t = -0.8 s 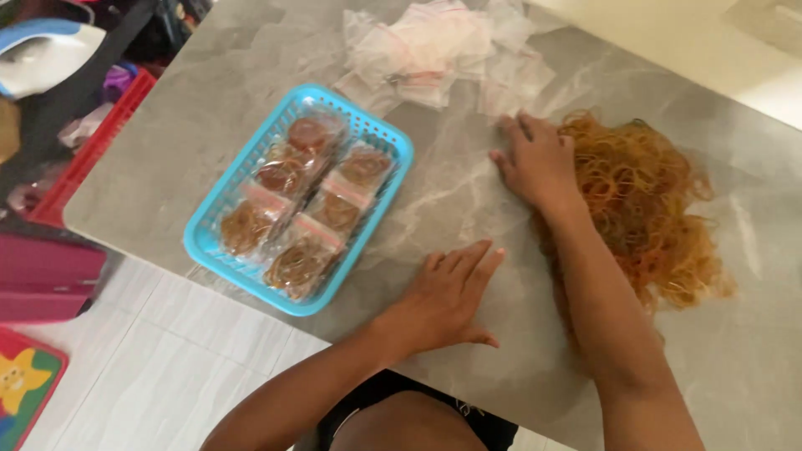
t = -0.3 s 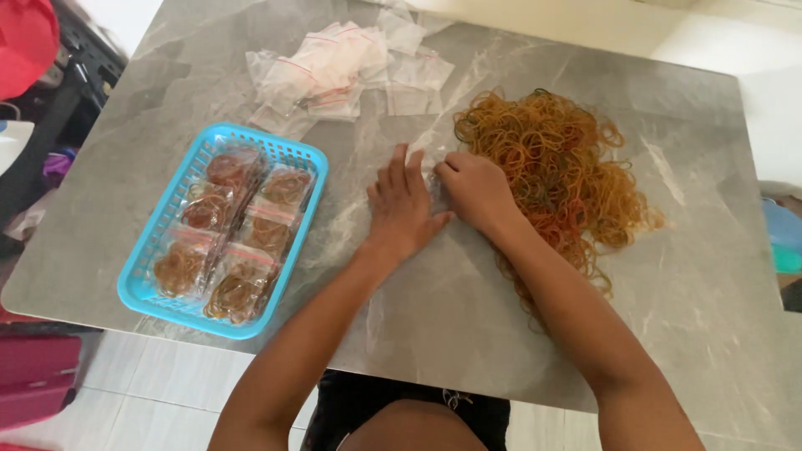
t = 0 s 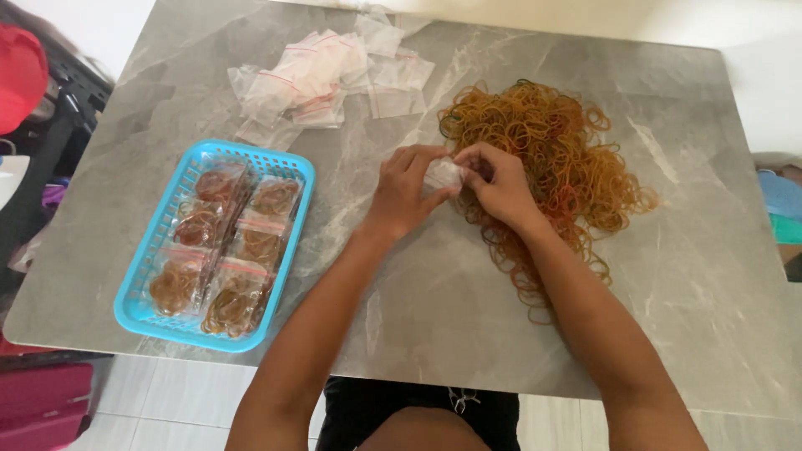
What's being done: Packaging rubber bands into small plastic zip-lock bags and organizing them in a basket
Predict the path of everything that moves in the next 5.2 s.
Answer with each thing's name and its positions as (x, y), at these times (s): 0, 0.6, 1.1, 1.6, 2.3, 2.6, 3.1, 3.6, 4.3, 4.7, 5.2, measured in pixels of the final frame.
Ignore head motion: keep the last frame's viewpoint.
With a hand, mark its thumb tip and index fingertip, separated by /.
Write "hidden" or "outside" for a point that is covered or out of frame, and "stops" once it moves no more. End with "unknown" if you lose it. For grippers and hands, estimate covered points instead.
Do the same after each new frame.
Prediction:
left hand: (458, 193)/(449, 153) (440, 162)/(436, 156) (437, 164)/(425, 166) (455, 184)/(443, 181) (450, 187)/(458, 157) (444, 188)/(453, 153) (457, 198)/(458, 152) (459, 194)/(456, 153) (459, 181)/(456, 156) (458, 179)/(454, 154) (464, 194)/(458, 155)
right hand: (462, 175)/(457, 162) (452, 178)/(448, 165) (457, 177)/(458, 154) (455, 183)/(450, 179) (450, 176)/(444, 182) (448, 183)/(438, 189) (445, 194)/(455, 187) (442, 205)/(451, 193) (440, 215)/(441, 186) (442, 208)/(448, 184) (492, 185)/(493, 174)

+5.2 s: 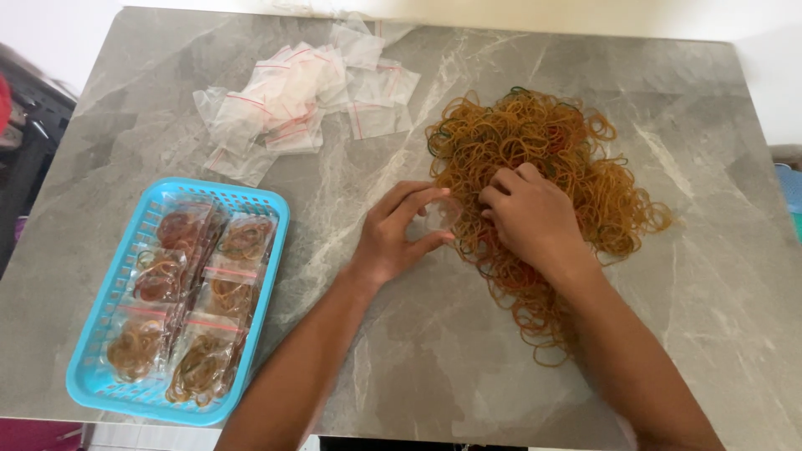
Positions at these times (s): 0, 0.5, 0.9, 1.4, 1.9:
right hand: (489, 211)/(490, 199) (492, 198)/(495, 190) (491, 190)/(489, 184) (465, 201)/(465, 199) (492, 211)/(488, 201)

